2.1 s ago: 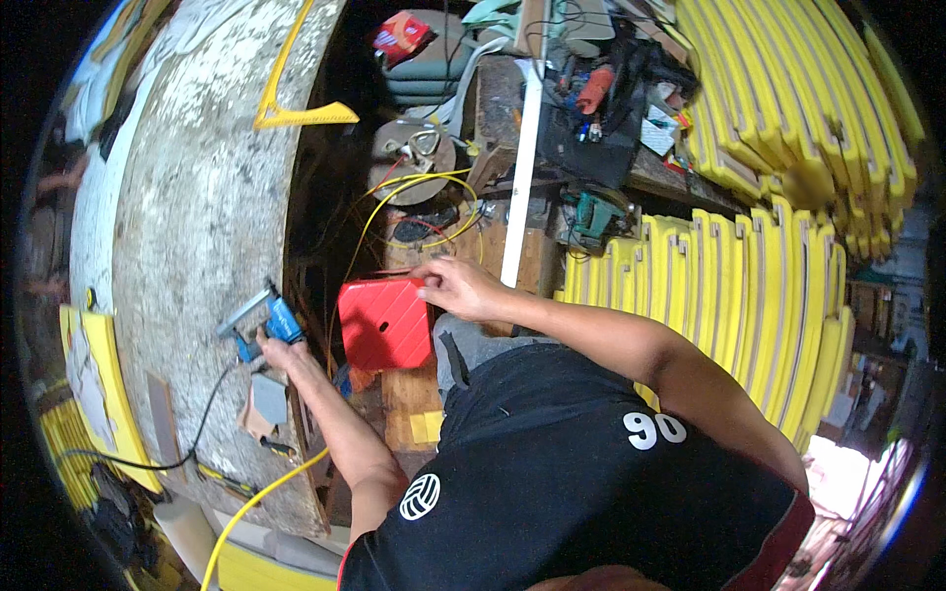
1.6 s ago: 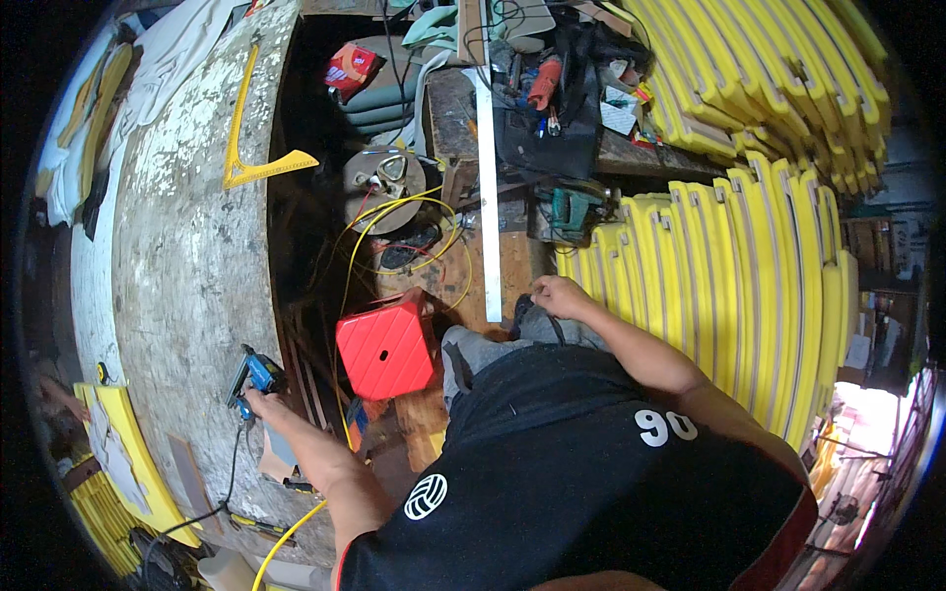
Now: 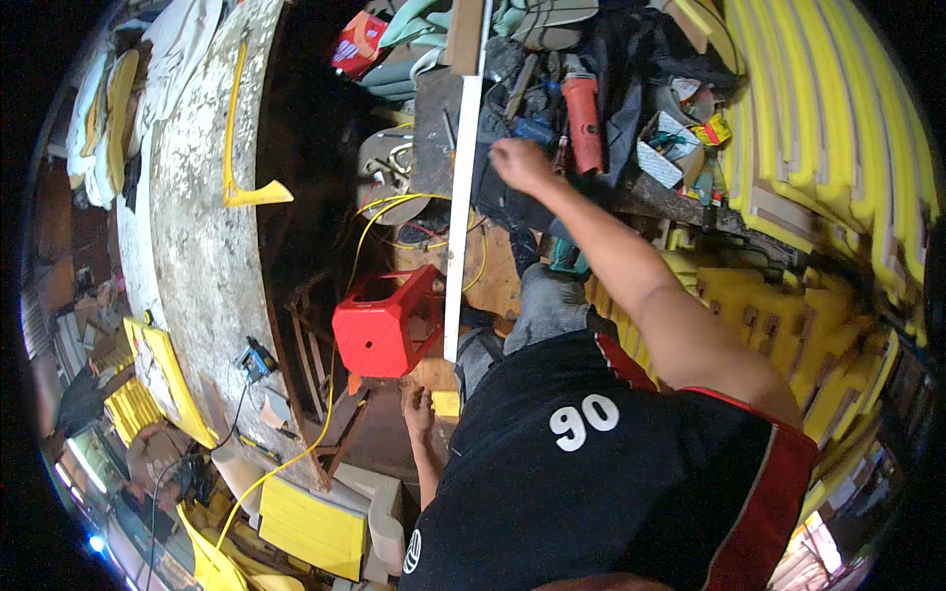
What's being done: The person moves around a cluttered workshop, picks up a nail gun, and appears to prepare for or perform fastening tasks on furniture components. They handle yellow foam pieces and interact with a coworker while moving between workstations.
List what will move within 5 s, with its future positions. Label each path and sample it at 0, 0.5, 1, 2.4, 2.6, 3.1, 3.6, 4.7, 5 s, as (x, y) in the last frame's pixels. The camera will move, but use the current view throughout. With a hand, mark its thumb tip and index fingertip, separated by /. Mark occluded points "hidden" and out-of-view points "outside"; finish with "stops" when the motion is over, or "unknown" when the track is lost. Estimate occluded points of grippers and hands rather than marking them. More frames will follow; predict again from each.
blue DongCheng nail gun: (529, 124) (529, 124) (542, 100) (345, 469) (361, 447) (414, 409) (603, 325) (384, 485) (397, 498)
dark gray rag: hidden hidden hidden (393, 370) (404, 377) (376, 408) (486, 163) hidden hidden
left hand: (427, 390)/(426, 388) (433, 398)/(432, 396) (433, 387)/(431, 384) (399, 392)/(374, 374) (407, 411)/(384, 396) (373, 421)/(366, 409) (495, 189)/(465, 165) (451, 467)/(455, 465) (487, 476)/(490, 470)
right hand: (494, 156)/(497, 152) (520, 138)/(527, 112) (504, 126)/(523, 99) (417, 305)/(401, 307) (422, 304)/(410, 305) (442, 281)/(437, 280) (604, 264)/(600, 261) (361, 419)/(371, 415) (387, 464)/(388, 455)

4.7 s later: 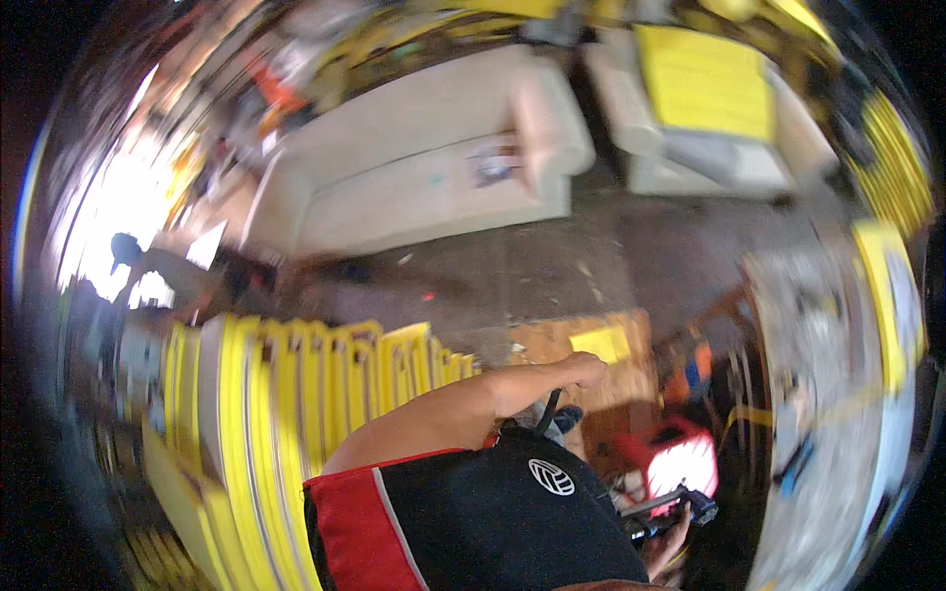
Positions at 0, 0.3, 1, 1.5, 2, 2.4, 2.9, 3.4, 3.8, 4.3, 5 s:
blue DongCheng nail gun: (674, 511) (677, 421) (646, 345) (624, 300) (630, 298) (626, 270) (612, 233) (550, 221) (486, 216) (455, 204) (398, 230)
left hand: (596, 381)/(591, 376) (547, 357)/(544, 356) (521, 394)/(515, 399) (477, 364)/(473, 367) (486, 372)/(480, 380) (478, 325)/(470, 334) (492, 330)/(490, 341) (453, 332)/(450, 343) (457, 364)/(462, 377) (455, 308)/(461, 321) (461, 277)/(468, 290)
right hand: (692, 503)/(681, 500) (678, 395)/(675, 400) (651, 356)/(660, 356) (617, 312)/(628, 310) (630, 307)/(645, 305) (625, 276)/(637, 275) (619, 241)/(629, 236) (557, 221)/(564, 219) (494, 209)/(499, 206) (462, 199)/(463, 196) (398, 220)/(399, 222)

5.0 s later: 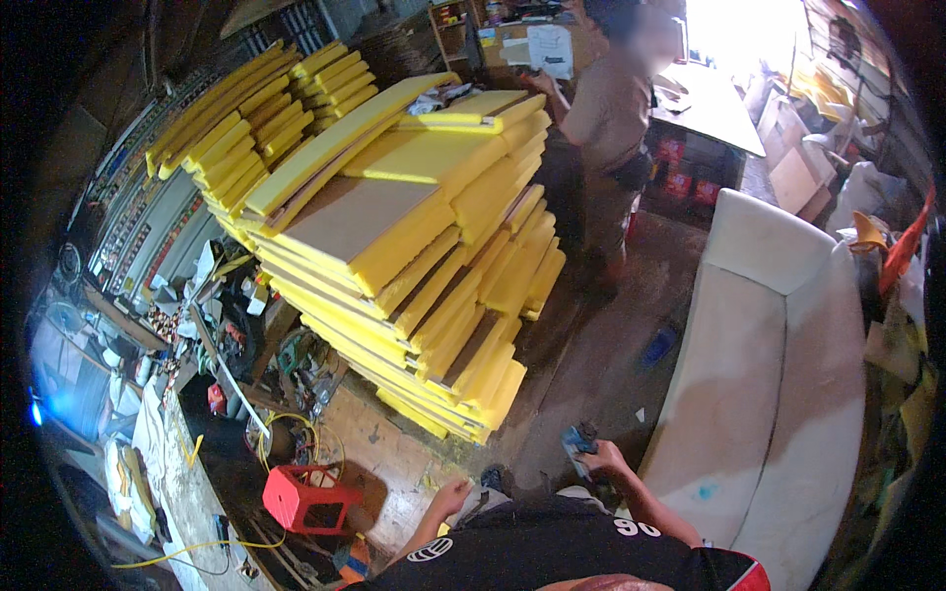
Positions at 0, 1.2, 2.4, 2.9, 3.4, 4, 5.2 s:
blue DongCheng nail gun: (581, 448) (342, 213) (347, 221) (347, 221) hidden hidden hidden
blue DongCheng nail gun: hidden (391, 73) (462, 90) (425, 89) (249, 304) (250, 419) (226, 473)
left hand: (472, 489)/(467, 486) (316, 217)/(328, 219) (427, 489)/(425, 494) (398, 451)/(398, 453) (327, 439)/(332, 431) (303, 484)/(306, 480) (242, 560)/(237, 557)
right hand: (581, 457)/(586, 454) (423, 345)/(437, 334) (480, 100)/(475, 78) (435, 85)/(431, 91) (272, 276)/(268, 271) (275, 399)/(280, 401) (274, 488)/(285, 488)

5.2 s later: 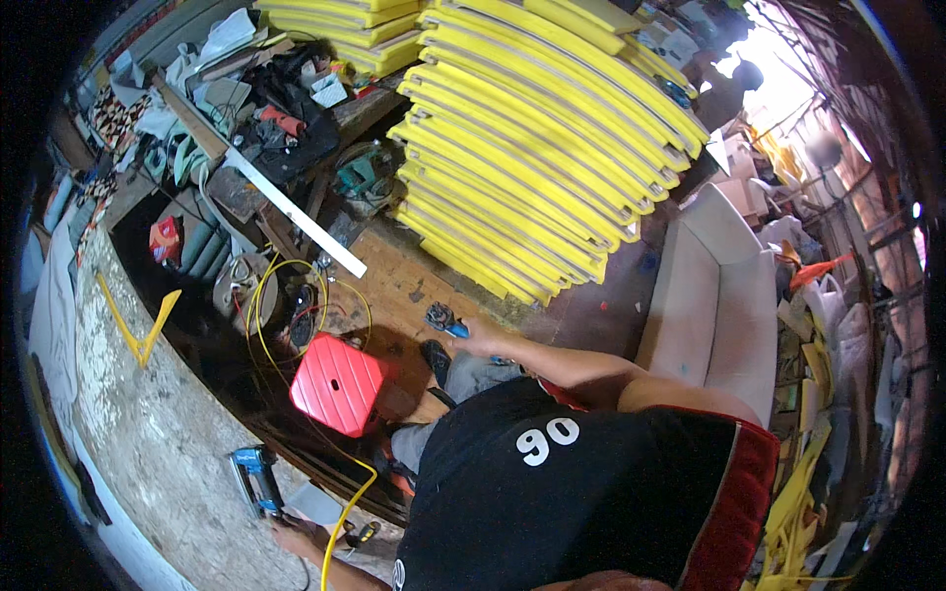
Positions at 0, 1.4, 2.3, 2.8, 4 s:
blue DongCheng nail gun: (445, 319) (264, 455) (226, 438) (242, 426) (306, 485)
left hand: (283, 518)/(268, 515) (285, 504)/(280, 506) (281, 498)/(269, 486) (326, 494)/(319, 484) (382, 493)/(363, 476)
right hand: (450, 345)/(462, 341) (281, 448)/(292, 436) (241, 401)/(241, 403) (229, 422)/(203, 405) (321, 419)/(298, 422)

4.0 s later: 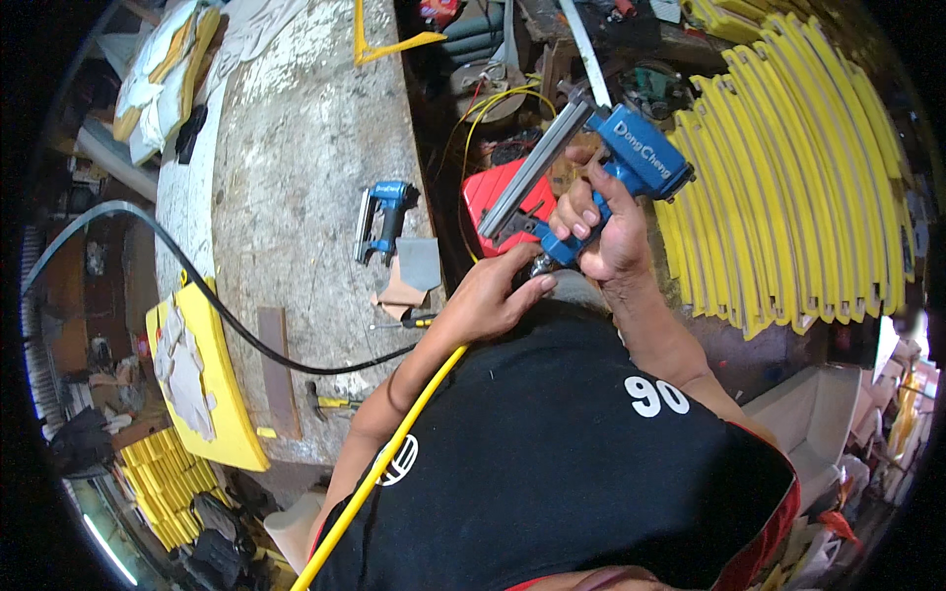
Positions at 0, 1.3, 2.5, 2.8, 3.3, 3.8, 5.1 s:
blue DongCheng nail gun: (596, 170) (670, 113) (675, 49) (684, 51) (686, 64) (671, 85) (553, 280)
black air hose: (296, 366) (334, 313) (520, 186) (549, 182) (562, 214) (525, 219) (481, 395)
left hand: (551, 282)/(543, 257) (539, 347)/(559, 300) (882, 172)/(877, 149) (891, 148)/(897, 147) (898, 165)/(902, 171) (680, 143)/(675, 99) (573, 277)/(567, 278)
right hand: (603, 165)/(571, 154) (709, 116)/(674, 129) (687, 35)/(663, 35) (694, 39)/(670, 39) (702, 51)/(673, 49) (673, 77)/(652, 79) (658, 214)/(659, 208)

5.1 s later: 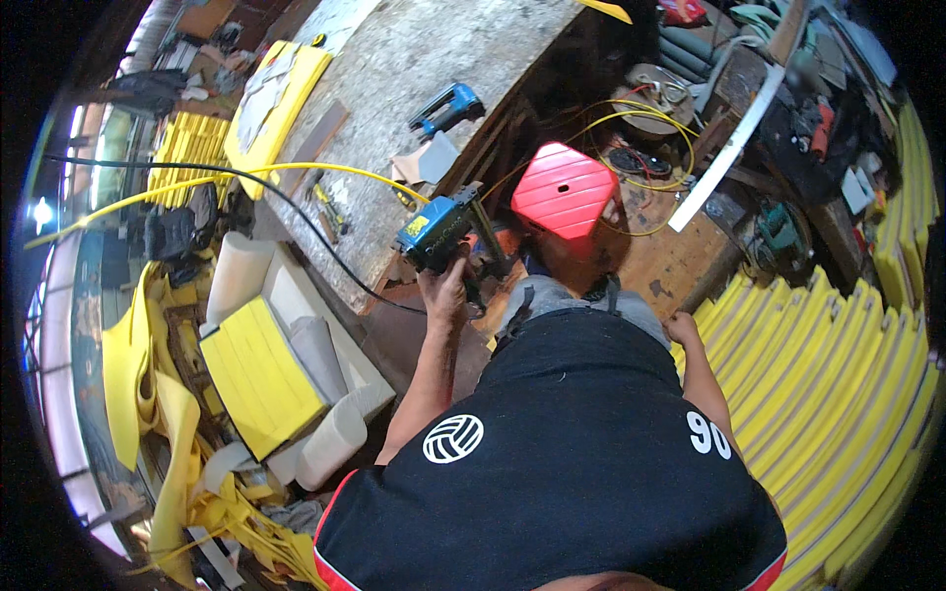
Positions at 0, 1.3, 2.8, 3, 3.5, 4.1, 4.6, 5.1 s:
blue DongCheng nail gun: (449, 236) (424, 231) (421, 227) (421, 229) (404, 258) (339, 239) (321, 235) (347, 245)
black air hose: (325, 244) (505, 110) (505, 107) (479, 107) (459, 107) (393, 148) (398, 169) (351, 145)
left hand: (464, 250)/(463, 246) (411, 234)/(427, 222) (405, 231)/(422, 218) (413, 229)/(424, 228) (393, 248)/(402, 253) (340, 237)/(351, 243) (312, 242)/(341, 226) (350, 252)/(358, 247)
right hand: (661, 318)/(669, 316) (666, 295)/(672, 295) (661, 285)/(668, 283) (665, 282)/(673, 279) (663, 285)/(668, 284) (529, 230)/(534, 218) (402, 234)/(406, 211) (372, 232)/(376, 209)

